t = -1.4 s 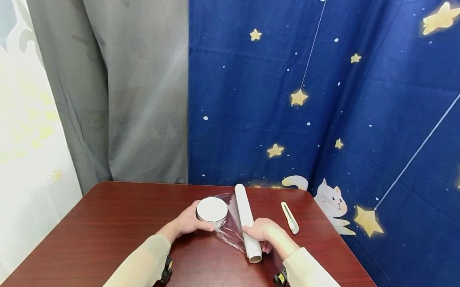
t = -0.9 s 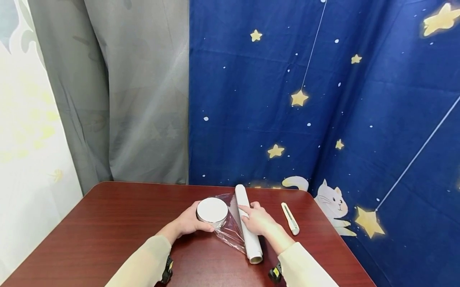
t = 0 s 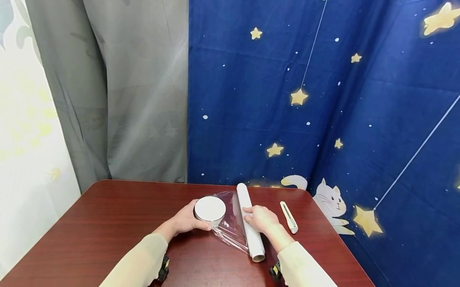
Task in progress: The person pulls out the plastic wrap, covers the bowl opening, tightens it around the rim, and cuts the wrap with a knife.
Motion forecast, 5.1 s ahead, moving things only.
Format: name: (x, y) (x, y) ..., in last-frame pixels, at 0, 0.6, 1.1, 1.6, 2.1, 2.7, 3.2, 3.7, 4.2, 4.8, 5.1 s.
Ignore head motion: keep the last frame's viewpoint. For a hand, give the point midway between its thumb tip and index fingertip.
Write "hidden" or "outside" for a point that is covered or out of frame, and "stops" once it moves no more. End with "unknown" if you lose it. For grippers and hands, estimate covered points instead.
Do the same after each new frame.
roll of plastic wrap: (249, 221) (253, 220) (257, 221) (259, 221) (260, 220) (261, 221) (261, 221) stops
right hand: (239, 213) (243, 213) (251, 214) (250, 213) (252, 214) (253, 214) (254, 214) (258, 215) stops

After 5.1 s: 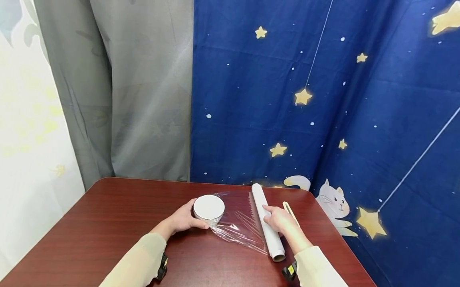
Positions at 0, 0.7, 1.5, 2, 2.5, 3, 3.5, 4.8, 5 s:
white and yellow utility knife: (293, 215) (293, 215) (293, 215) (291, 217) (291, 217) (292, 206) (289, 195) (287, 195) (283, 198)
right hand: (260, 213) (262, 211) (262, 212) (280, 209) (289, 222) (287, 206) (283, 197) (280, 192) (278, 193)

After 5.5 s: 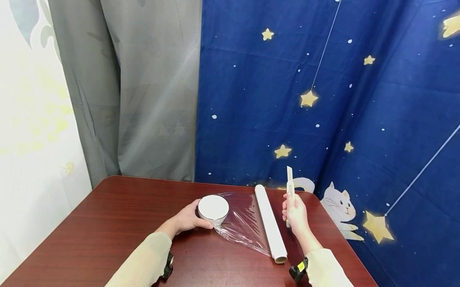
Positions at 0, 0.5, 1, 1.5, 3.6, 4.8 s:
white and yellow utility knife: (290, 200) (290, 202) (290, 204) (289, 203) (271, 194) (267, 200)
left hand: (205, 214) (205, 215) (205, 215) (201, 194) unknown
right hand: (283, 195) (282, 196) (282, 198) (281, 198) (264, 194) (259, 198)

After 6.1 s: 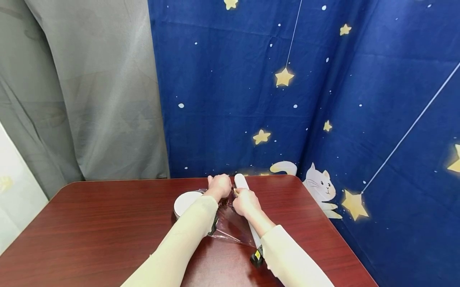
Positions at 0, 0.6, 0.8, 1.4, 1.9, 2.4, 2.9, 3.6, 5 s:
white and yellow utility knife: (239, 195) (241, 192) (241, 193) (239, 193) (243, 198) (248, 201) (245, 198) (252, 208) (256, 218)
left hand: (223, 190) (223, 188) (224, 188) (226, 187) (226, 185) (227, 184) (228, 183) (225, 179) (225, 176)
right hand: (232, 196) (237, 194) (237, 194) (235, 194) (239, 199) (244, 202) (241, 200) (246, 209) (252, 219)

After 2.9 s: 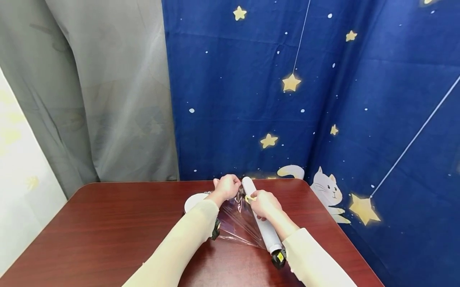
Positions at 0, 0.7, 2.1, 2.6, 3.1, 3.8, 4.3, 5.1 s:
white and yellow utility knife: (252, 200) (259, 209) (263, 219) (260, 218) (268, 227) (279, 246) (281, 250) (277, 238)
left hand: (236, 185) (233, 181) (232, 178) (233, 177) (231, 176) (230, 176) (230, 175) (217, 174)
right hand: (248, 201) (253, 210) (259, 220) (257, 220) (265, 230) (276, 248) (278, 254) (274, 240)

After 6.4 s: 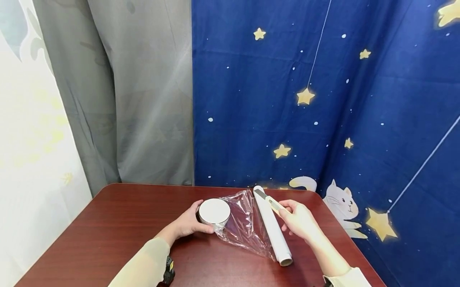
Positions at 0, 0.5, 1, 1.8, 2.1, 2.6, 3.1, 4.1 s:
white and yellow utility knife: (279, 208) (274, 200) (272, 189) (276, 189) (278, 189) (279, 191) (278, 186) (279, 185)
right hand: (275, 209) (266, 197) (264, 188) (270, 185) (271, 186) (270, 186) (271, 182) (272, 188)

